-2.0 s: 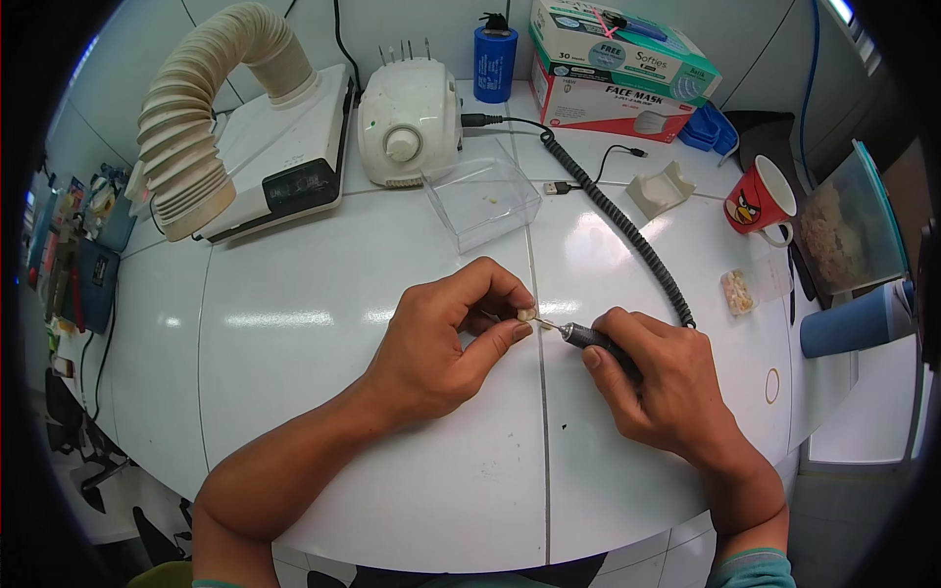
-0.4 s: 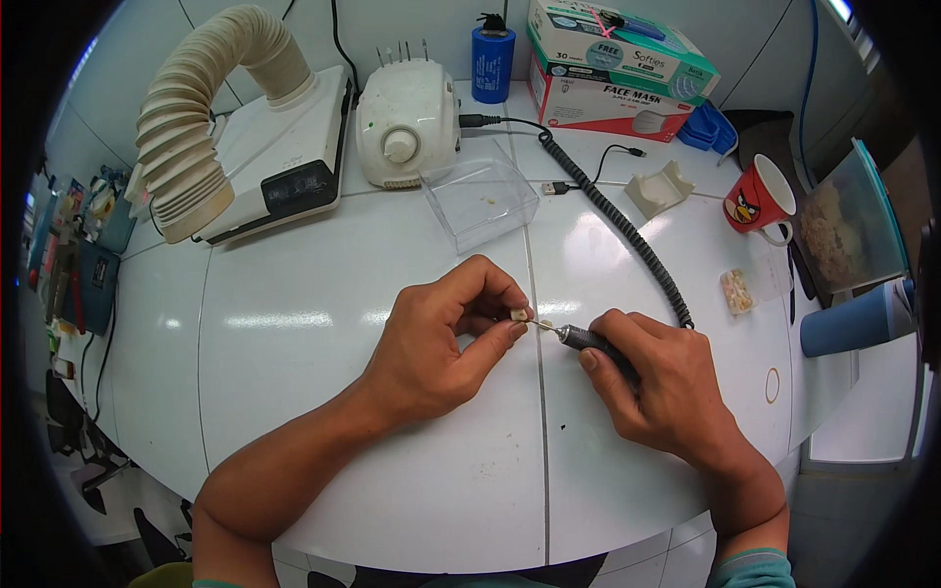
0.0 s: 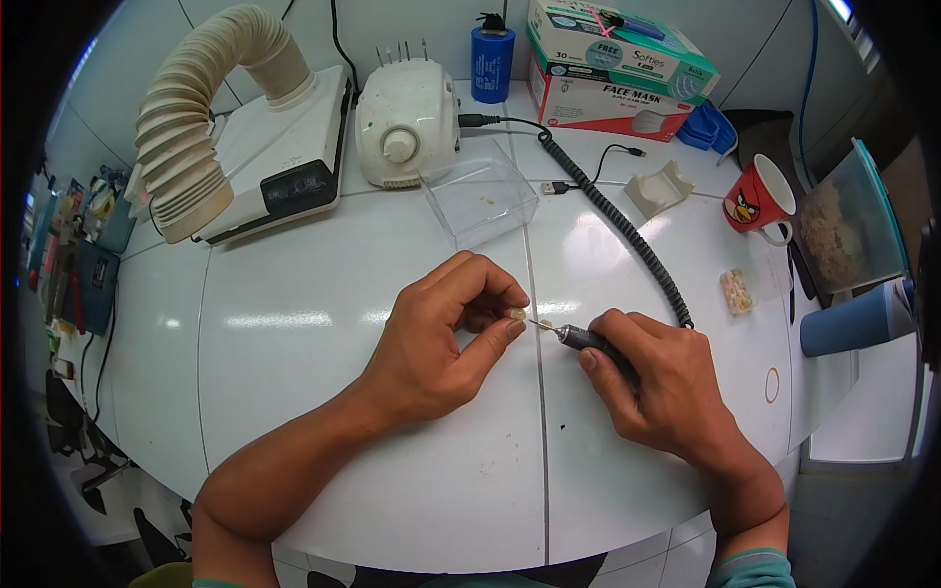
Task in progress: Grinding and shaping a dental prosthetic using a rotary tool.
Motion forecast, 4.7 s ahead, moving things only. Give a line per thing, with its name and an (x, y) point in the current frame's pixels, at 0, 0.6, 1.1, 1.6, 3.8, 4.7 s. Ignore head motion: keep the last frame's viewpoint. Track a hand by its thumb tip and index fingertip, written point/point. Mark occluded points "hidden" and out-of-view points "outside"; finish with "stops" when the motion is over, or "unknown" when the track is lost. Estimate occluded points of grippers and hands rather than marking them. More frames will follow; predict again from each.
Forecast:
left hand: (515, 326)/(513, 306) (513, 332)/(513, 308) (520, 333)/(519, 310) (518, 333)/(522, 311) (524, 345)/(523, 321) (523, 339)/(522, 318)

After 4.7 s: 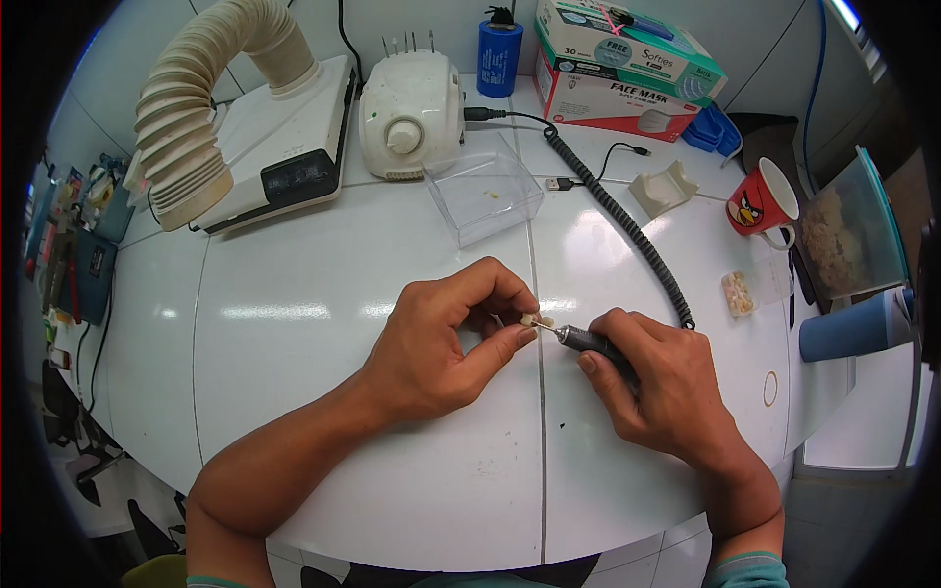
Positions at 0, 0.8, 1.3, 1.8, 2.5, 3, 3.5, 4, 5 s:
left hand: (525, 337)/(524, 315) (523, 327)/(523, 312) (515, 325)/(523, 311) stops

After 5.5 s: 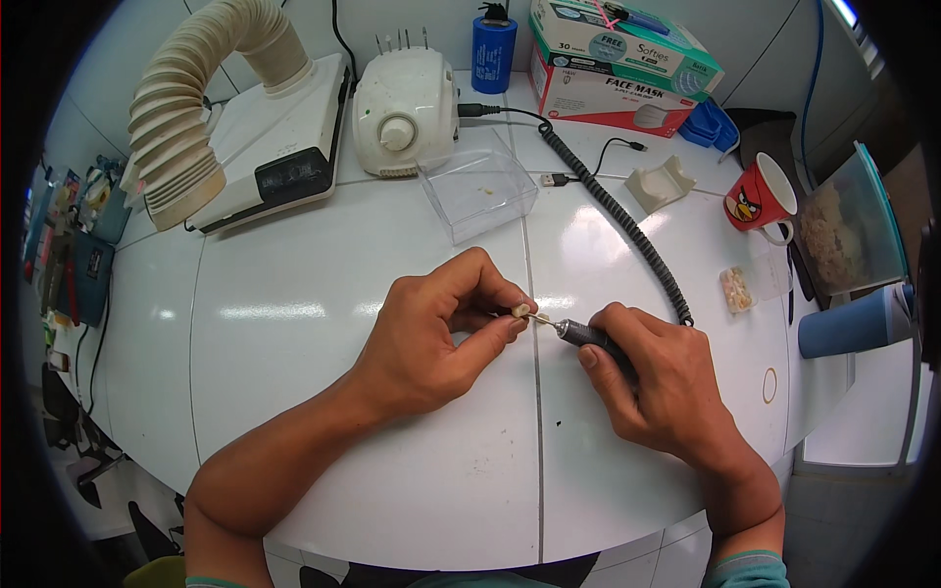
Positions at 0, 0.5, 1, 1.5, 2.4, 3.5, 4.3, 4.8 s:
small ivory dental prosthetic: (520, 310) (514, 310) (517, 320) (512, 330) (507, 333) stops
left hand: (514, 325)/(507, 309) (508, 327)/(506, 307) (508, 334)/(513, 314) (498, 337)/(505, 323) (496, 340)/(504, 326) (495, 339)/(503, 328) (497, 343)/(501, 331) (494, 335)/(498, 326)

